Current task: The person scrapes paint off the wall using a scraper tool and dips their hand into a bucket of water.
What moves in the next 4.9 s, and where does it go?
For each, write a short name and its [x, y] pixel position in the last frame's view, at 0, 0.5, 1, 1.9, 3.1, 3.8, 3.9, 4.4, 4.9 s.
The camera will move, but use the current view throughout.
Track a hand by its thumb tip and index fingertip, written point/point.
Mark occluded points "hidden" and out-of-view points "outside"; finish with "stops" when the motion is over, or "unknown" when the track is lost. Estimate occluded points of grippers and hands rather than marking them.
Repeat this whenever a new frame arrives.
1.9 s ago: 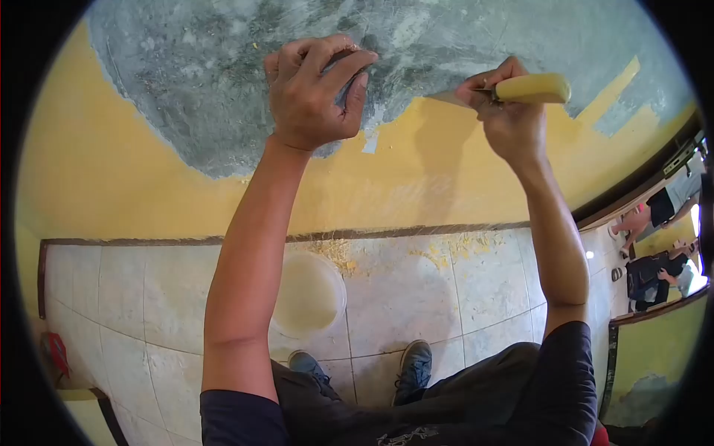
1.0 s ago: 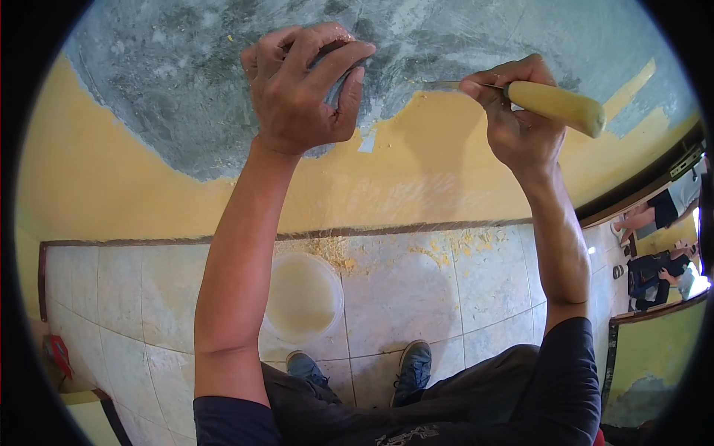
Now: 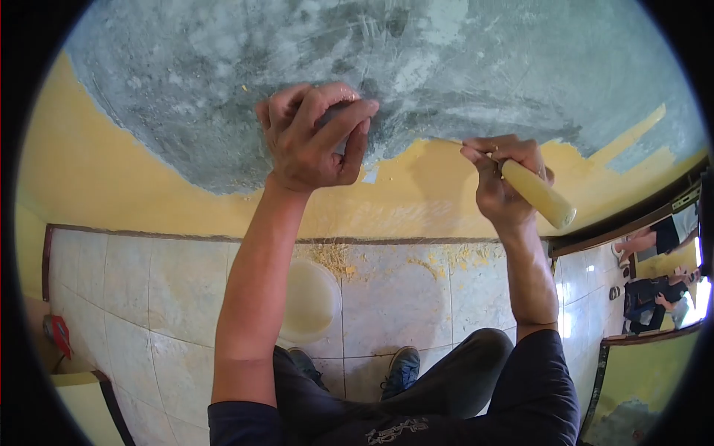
paint scraper with yellow handle: [511, 172] [482, 178] [492, 179] [501, 179] [485, 183] [486, 182] [507, 175] [468, 191] [486, 182]
right hand: [457, 149]/[479, 166] [443, 155]/[464, 166] [447, 153]/[470, 161] [455, 150]/[481, 159] [442, 155]/[463, 166] [450, 155]/[472, 161] [460, 148]/[487, 155] [437, 163]/[454, 177] [443, 155]/[463, 166]

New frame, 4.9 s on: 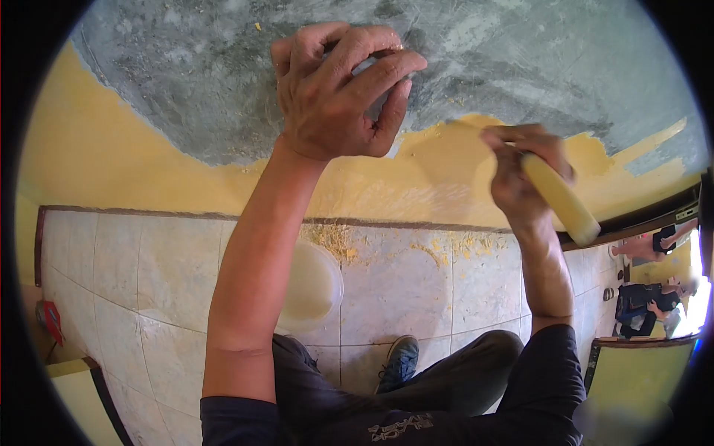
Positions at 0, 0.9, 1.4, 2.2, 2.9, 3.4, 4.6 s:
paint scraper with yellow handle: [532, 166] [510, 152] [505, 152] [562, 139] [496, 181] [513, 172] [477, 171]
small dark scrubbing pad: [368, 76] [370, 77] [367, 77] [288, 72] [291, 76] [294, 76] [303, 75]
left hand: [403, 81]/[416, 69] [404, 80]/[418, 68] [404, 84]/[417, 71] [320, 61]/[332, 44] [325, 57]/[333, 37] [330, 63]/[336, 44] [321, 66]/[338, 47]
right hand: [485, 131]/[509, 146] [468, 131]/[487, 137] [458, 135]/[475, 140] [513, 115]/[523, 124] [456, 137]/[475, 156] [473, 134]/[490, 160] [443, 147]/[460, 159]

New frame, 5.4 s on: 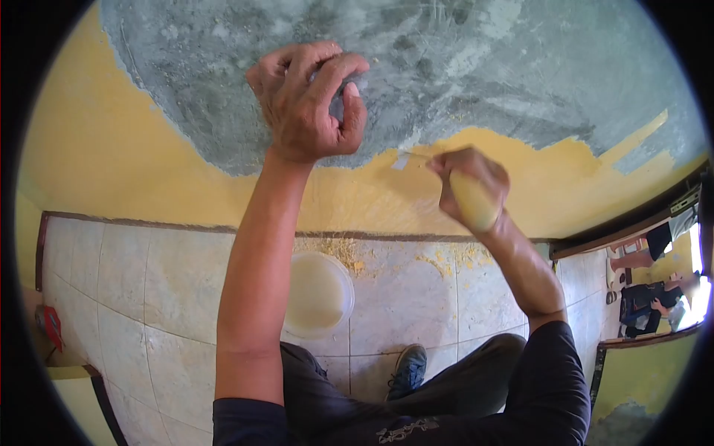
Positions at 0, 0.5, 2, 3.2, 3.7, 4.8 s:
paint scraper with yellow handle: [461, 181] [471, 179] [471, 88] [470, 105] [462, 108] [457, 117]
small dark scrubbing pad: [338, 94] [336, 95] [288, 312] stops
left hand: [353, 86]/[361, 69] [353, 84]/[360, 68] [485, 114]/[482, 98] [489, 120]/[485, 98] [482, 122]/[471, 102] [474, 122]/[471, 110]
right hand: [434, 162]/[448, 171] [441, 156]/[458, 164] [516, 138]/[522, 129] [509, 144]/[516, 132] [506, 137]/[559, 91] unknown

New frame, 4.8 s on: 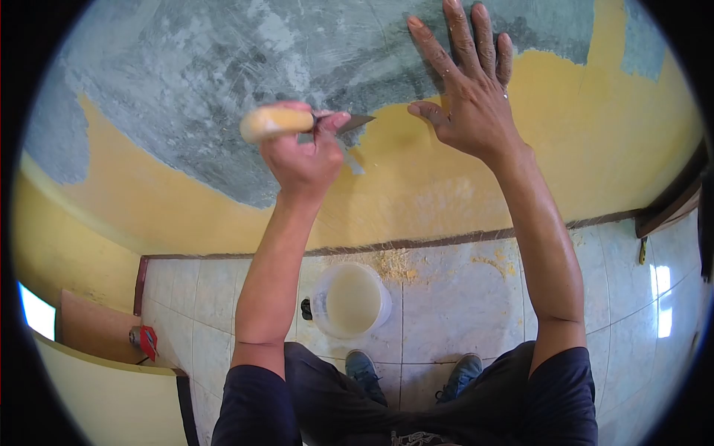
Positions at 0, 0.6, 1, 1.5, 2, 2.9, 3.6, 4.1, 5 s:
paint scraper with yellow handle: [305, 122] [296, 127] [316, 135] [296, 122] [320, 136] [304, 140] [311, 133] [302, 147] [293, 146]
left hand: [339, 112]/[311, 109] [331, 113]/[288, 108] [339, 120]/[303, 117] [328, 107]/[297, 107] [346, 121]/[321, 122] [332, 128]/[316, 125] [338, 128]/[321, 132] [333, 128]/[314, 127] [325, 132]/[305, 133]

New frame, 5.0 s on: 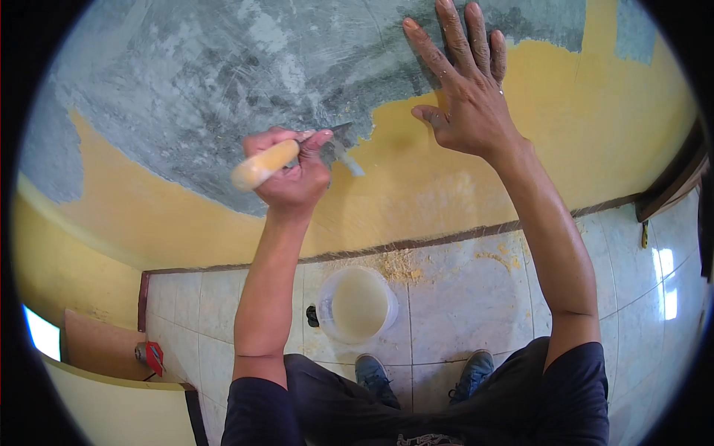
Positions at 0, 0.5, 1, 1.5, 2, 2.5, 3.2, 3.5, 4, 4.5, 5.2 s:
paint scraper with yellow handle: [291, 149] [285, 148] [318, 159] [302, 164] [301, 150] [302, 150] [318, 159] [300, 156] [292, 166] [307, 163] [304, 164]
left hand: [323, 133]/[302, 135] [320, 139]/[290, 139] [335, 143]/[308, 143] [331, 141]/[298, 139] [334, 130]/[312, 132] [316, 142]/[304, 138] [326, 152]/[319, 153] [321, 146]/[303, 146] [322, 145]/[299, 141] [318, 155]/[302, 153] [313, 153]/[305, 151]

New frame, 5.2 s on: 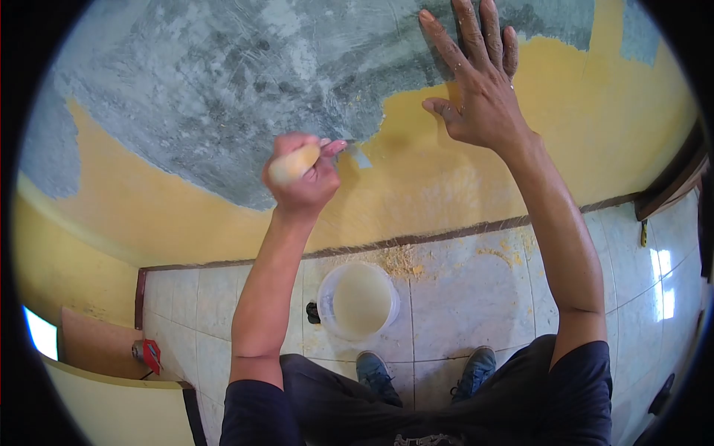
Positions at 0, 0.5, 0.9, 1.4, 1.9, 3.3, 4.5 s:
left hand: [322, 141]/[314, 138] [318, 140]/[304, 140] [319, 143]/[306, 144] [329, 154]/[318, 152] [325, 146]/[312, 146] [338, 141]/[313, 142] [327, 146]/[319, 154]

